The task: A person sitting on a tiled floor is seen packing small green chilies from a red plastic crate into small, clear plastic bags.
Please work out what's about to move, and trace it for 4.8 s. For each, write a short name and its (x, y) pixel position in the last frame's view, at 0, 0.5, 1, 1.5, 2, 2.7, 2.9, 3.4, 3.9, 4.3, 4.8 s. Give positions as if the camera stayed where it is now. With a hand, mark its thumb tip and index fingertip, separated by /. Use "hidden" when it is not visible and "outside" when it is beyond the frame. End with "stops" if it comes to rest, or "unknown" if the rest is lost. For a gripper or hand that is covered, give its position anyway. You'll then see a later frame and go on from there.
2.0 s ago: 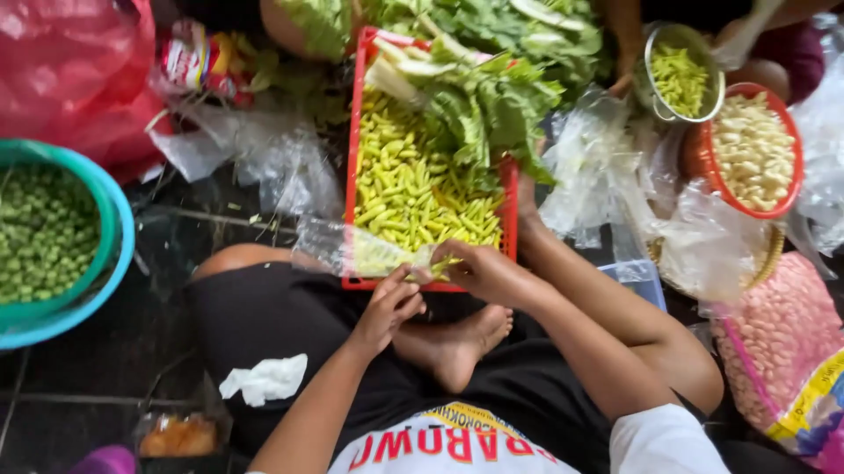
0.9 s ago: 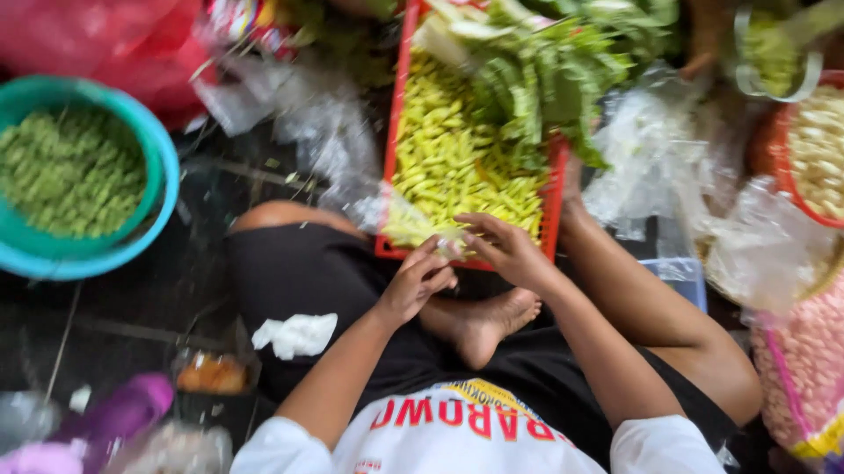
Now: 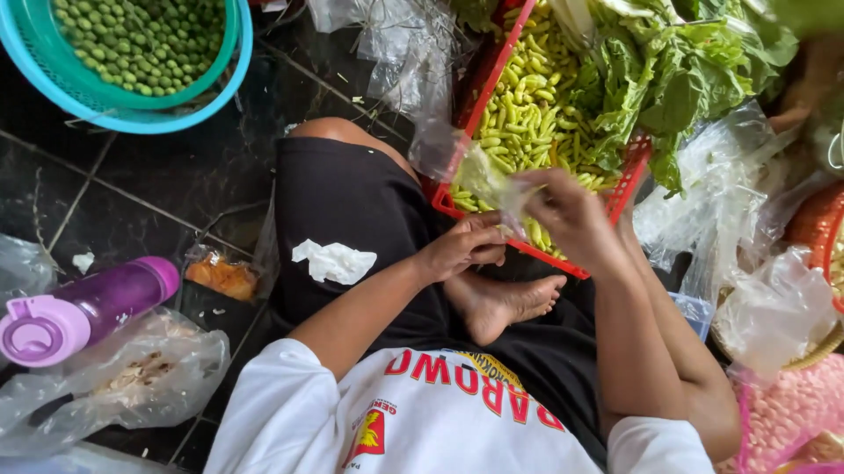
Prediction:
small clear plastic bag of chilies: (472, 171) (475, 183) (484, 186) (486, 188) (485, 188) (695, 134) (666, 120) (626, 156) (600, 169) (606, 164) (611, 164)
handful of green chilies: hidden hidden hidden hidden (591, 190) (614, 199) (629, 203) (712, 204) (677, 202) (664, 189) hidden
left hand: (502, 240)/(522, 233) (495, 237)/(508, 234) (505, 239)/(515, 232) (502, 241)/(512, 236) (500, 239)/(513, 230) (619, 173)/(672, 147) (610, 157)/(649, 145) (581, 198)/(611, 200) (583, 212)/(613, 207) (586, 213)/(621, 208) (583, 203)/(623, 195)
right hand: (529, 202)/(523, 179) (543, 199)/(543, 169) (520, 231)/(540, 189) (542, 221)/(539, 187) (589, 207)/(587, 181) (598, 211)/(607, 180) (616, 211)/(623, 181) (696, 224)/(709, 182) (667, 225)/(664, 188) (656, 221)/(653, 171) (667, 194)/(677, 142)

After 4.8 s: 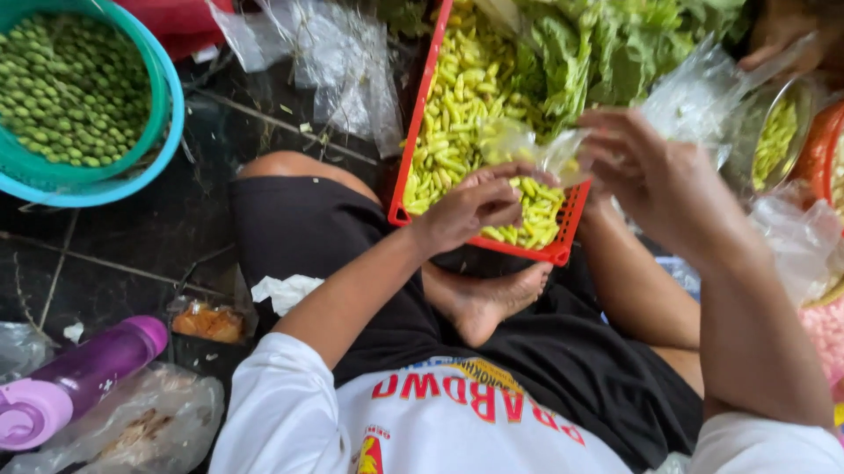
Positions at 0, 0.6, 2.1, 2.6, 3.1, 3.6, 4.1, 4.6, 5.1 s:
small clear plastic bag of chilies: (534, 151) (532, 155) (507, 167) (516, 167) (519, 165) (510, 168) stops
handful of green chilies: hidden hidden (564, 184) (543, 175) hidden hidden hidden hidden hidden
handful of green chilies: hidden hidden hidden hidden hidden hidden (579, 184) (552, 181) (552, 178)
left hand: (515, 195)/(552, 181) (505, 193)/(546, 175) (493, 202)/(527, 196) (498, 198)/(535, 199) (491, 194)/(527, 185) (481, 192)/(517, 187) (485, 193)/(522, 198) (491, 199)/(527, 199) (490, 200)/(527, 197)
right hand: (595, 172)/(592, 119) (517, 236)/(543, 197) (571, 182)/(557, 168) (574, 196)/(556, 135) (531, 205)/(538, 182) (532, 215)/(547, 177) (576, 207)/(562, 169) (562, 188)/(556, 167) (574, 196)/(557, 166)

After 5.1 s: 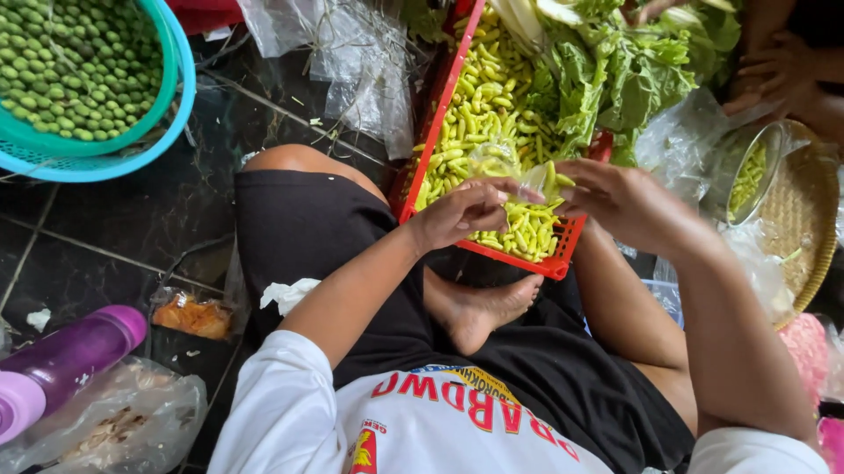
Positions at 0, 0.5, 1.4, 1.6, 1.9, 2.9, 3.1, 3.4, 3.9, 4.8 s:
small clear plastic bag of chilies: (514, 171) (513, 173) (511, 172) (510, 173) (523, 167) (535, 160) (540, 171) (530, 172) (533, 173) (519, 174)
handful of green chilies: (557, 182) (566, 180) (546, 191) (544, 183) (548, 167) hidden hidden hidden hidden hidden
handful of green chilies: hidden hidden hidden hidden hidden hidden hidden hidden (619, 185) (559, 184)
left hand: (498, 199)/(535, 199) (502, 204)/(535, 192) (496, 200)/(529, 196) (494, 197)/(527, 195) (490, 194)/(526, 191) (486, 195)/(516, 197) (488, 197)/(519, 195) (481, 199)/(511, 199) (493, 208)/(526, 219) (497, 213)/(535, 220)
right hand: (577, 201)/(562, 171) (564, 192)/(561, 172) (568, 200)/(550, 178) (567, 203)/(551, 171) (570, 193)/(561, 177) (517, 218)/(538, 184) (554, 157)/(559, 151) (510, 205)/(557, 162) (639, 199)/(634, 175) (580, 198)/(551, 168)

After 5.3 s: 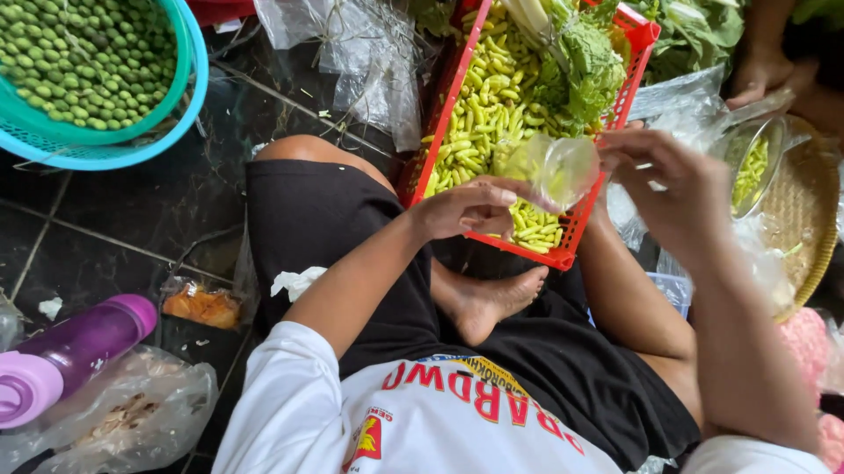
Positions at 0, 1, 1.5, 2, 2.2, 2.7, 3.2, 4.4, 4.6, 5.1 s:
small clear plastic bag of chilies: (547, 169) (550, 170) (533, 173) (565, 203) (557, 261) (552, 359) (514, 353) (482, 345) (505, 332) outside
left hand: (508, 201)/(544, 209) (499, 195)/(534, 211) (495, 195)/(531, 206) (518, 211)/(549, 156) (527, 265)/(560, 238) (525, 334)/(515, 348) (517, 375)/(501, 382) (483, 358)/(466, 363) (496, 322)/(485, 317) outside/(636, 463)
right hand: (610, 171)/(599, 146) (651, 213)/(653, 196) (555, 209)/(544, 139) (626, 210)/(619, 191) (606, 248)/(601, 243) (652, 339)/(660, 334) (559, 391)/(552, 411) (532, 377)/(518, 397) (505, 360)/(491, 375) (628, 466)/(595, 442)

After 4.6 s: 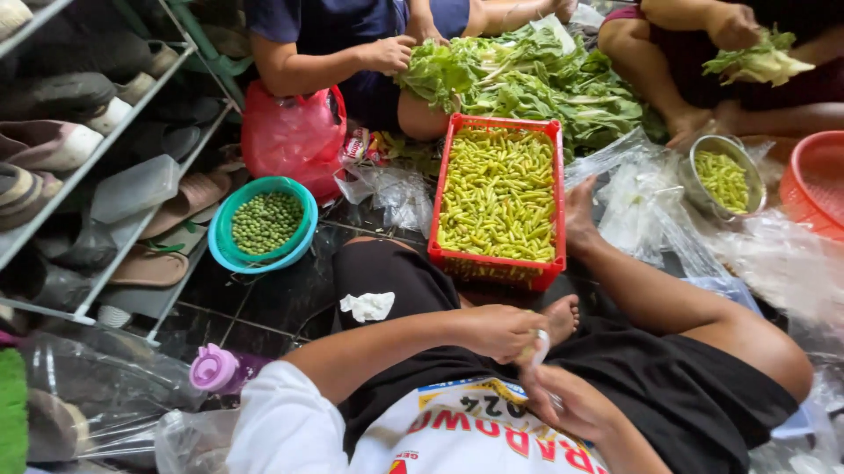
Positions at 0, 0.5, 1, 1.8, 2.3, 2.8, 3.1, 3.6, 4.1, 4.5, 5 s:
small clear plastic bag of chilies: (538, 348) (587, 437) (541, 356) (503, 355) (504, 300) (497, 278) (494, 279) (483, 259) (486, 257) (493, 254) (481, 246)
left hand: (531, 344)/(525, 347) (554, 390)/(590, 353) (533, 354)/(538, 355) (484, 359)/(502, 364) (486, 321)/(513, 312) (496, 312)/(511, 300) (493, 313)/(511, 305) (488, 294)/(500, 283) (485, 294)/(494, 288) (494, 293)/(500, 282) (490, 277)/(487, 280)
right hand: (539, 366)/(535, 384) (590, 361)/(567, 359) (569, 334)/(560, 331) (531, 365)/(516, 354) (516, 321)/(518, 308) (515, 303)/(518, 291) (514, 304)/(515, 289) (506, 272)/(507, 267) (487, 262)/(491, 256) (489, 256)/(508, 237) (484, 255)/(481, 249)

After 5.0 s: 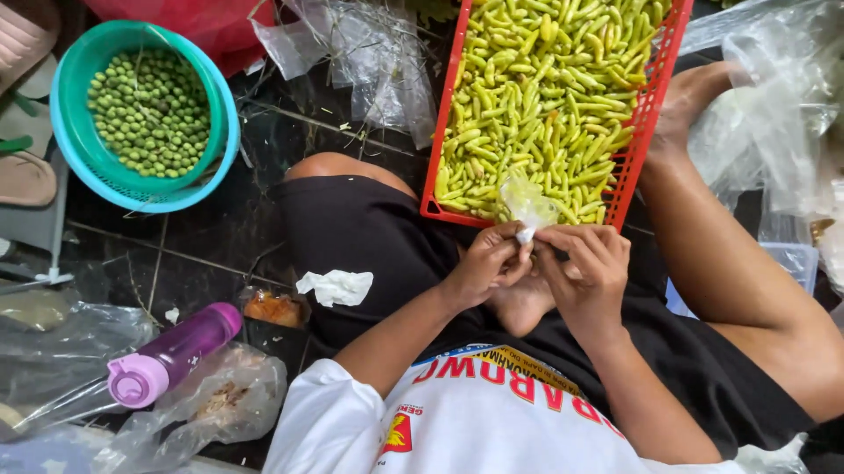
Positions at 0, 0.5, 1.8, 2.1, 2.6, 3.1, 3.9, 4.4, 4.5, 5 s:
small clear plastic bag of chilies: (527, 205) (535, 219) (540, 235) (557, 238) (543, 235) (559, 260) (551, 263) (542, 256) (545, 255) (561, 269)
left hand: (527, 244)/(523, 255) (531, 257)/(541, 254) (528, 259)/(519, 277) (523, 262)/(528, 270) (522, 259)/(527, 268) (513, 276)/(525, 279) (506, 274)/(516, 273) (508, 269)/(517, 271) (508, 271)/(517, 274) (514, 280)/(523, 283)
right hand: (535, 242)/(535, 237) (544, 253)/(550, 253) (536, 280)/(543, 273) (534, 290)/(541, 281) (533, 288)/(540, 278) (531, 311)/(536, 306) (535, 305)/(544, 301) (536, 305)/(545, 293) (538, 303)/(547, 294) (548, 314)/(558, 315)

